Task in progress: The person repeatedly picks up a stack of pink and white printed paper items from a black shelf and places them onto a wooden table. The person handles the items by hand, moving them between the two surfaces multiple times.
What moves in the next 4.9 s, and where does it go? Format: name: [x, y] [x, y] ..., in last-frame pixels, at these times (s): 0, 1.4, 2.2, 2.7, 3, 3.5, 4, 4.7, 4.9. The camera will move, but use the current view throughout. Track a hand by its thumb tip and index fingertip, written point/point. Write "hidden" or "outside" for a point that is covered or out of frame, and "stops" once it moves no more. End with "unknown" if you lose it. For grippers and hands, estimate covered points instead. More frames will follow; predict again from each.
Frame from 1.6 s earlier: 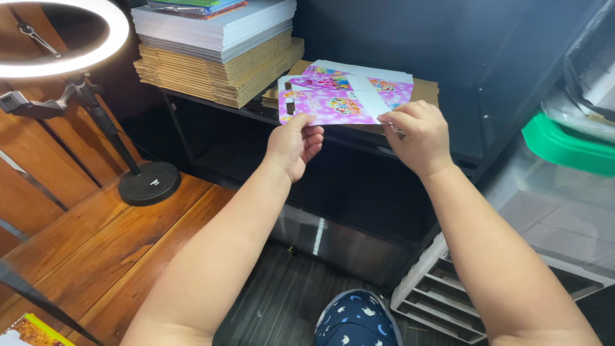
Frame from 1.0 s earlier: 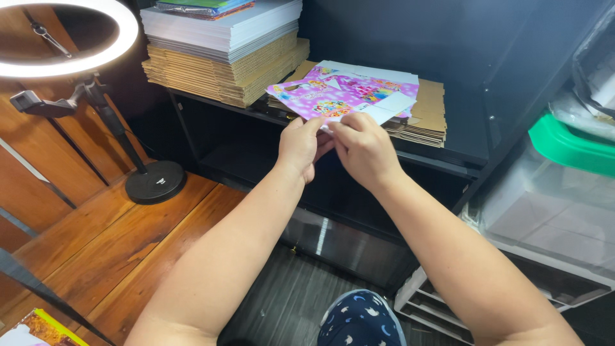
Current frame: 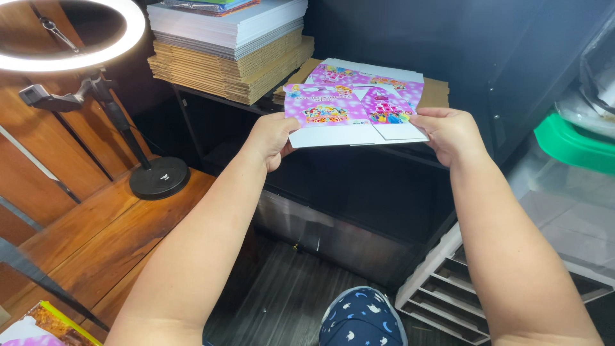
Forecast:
pink princess-print flat paper box: [354, 114] [117, 250] outside outside stops
left hand: [303, 125]/[298, 116] [43, 310]/[18, 282] outside outside outside outside outside outside outside
right hand: [409, 122]/[419, 113] [203, 229]/[208, 215] [70, 345]/[73, 329] outside/[80, 342] outside/[84, 338] outside/[87, 338] [90, 344]/[87, 338] outside/[89, 343] outside/[88, 342]

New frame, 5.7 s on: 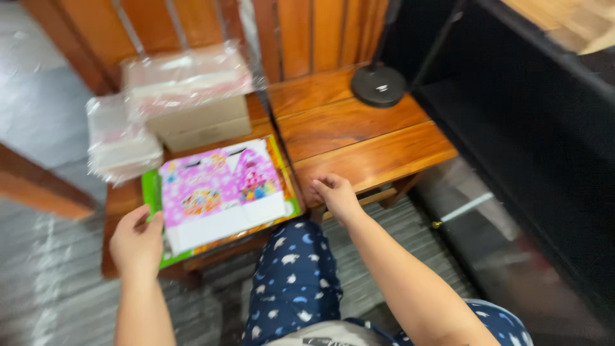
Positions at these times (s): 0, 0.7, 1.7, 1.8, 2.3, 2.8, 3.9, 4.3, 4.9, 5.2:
left hand: [161, 217]/[146, 209] [419, 168]/[420, 154] outside outside outside outside outside outside outside outside
right hand: [312, 181]/[311, 177] outside outside outside outside outside outside outside outside outside

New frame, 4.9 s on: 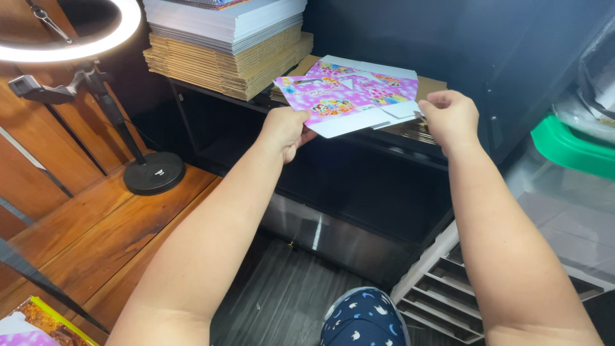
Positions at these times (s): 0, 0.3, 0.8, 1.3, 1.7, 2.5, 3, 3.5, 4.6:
pink princess-print flat paper box: [346, 104] [354, 105] [355, 101] [299, 118] [213, 168] [16, 337] outside outside outside
left hand: [311, 109]/[302, 109] [305, 100]/[291, 100] [300, 100]/[288, 89] [231, 130]/[221, 113] [139, 198]/[127, 180] outside outside outside outside
right hand: [423, 106]/[429, 98] [414, 118]/[422, 109] [415, 113]/[421, 105] [369, 129]/[372, 119] [293, 171]/[295, 159] [129, 287]/[133, 273] outside/[70, 332] outside/[76, 337] outside/[80, 336]

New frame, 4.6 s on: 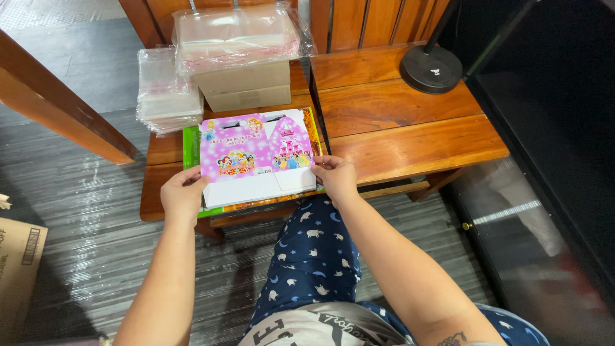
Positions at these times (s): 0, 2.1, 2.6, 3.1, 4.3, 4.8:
pink princess-print flat paper box: [258, 159] [400, 174] [400, 174] [400, 174] hidden hidden
left hand: [209, 179]/[200, 170] [402, 221]/[405, 222] [409, 221]/[411, 221] [407, 225]/[409, 224] outside outside

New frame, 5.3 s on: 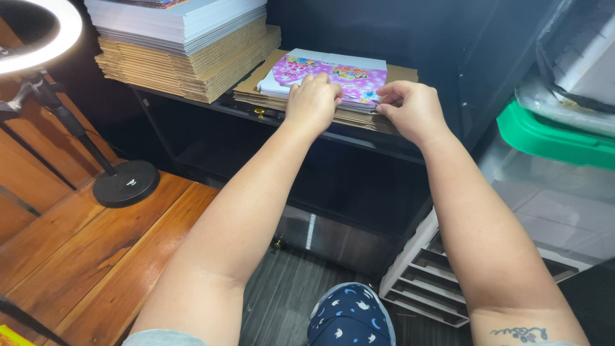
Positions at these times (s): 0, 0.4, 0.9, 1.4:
left hand: [339, 101]/[339, 99] [339, 97]/[340, 98] [336, 81]/[337, 81] [314, 80]/[321, 79]
right hand: [381, 108]/[378, 92] [386, 111]/[384, 96] [387, 110]/[385, 99] [388, 101]/[387, 78]

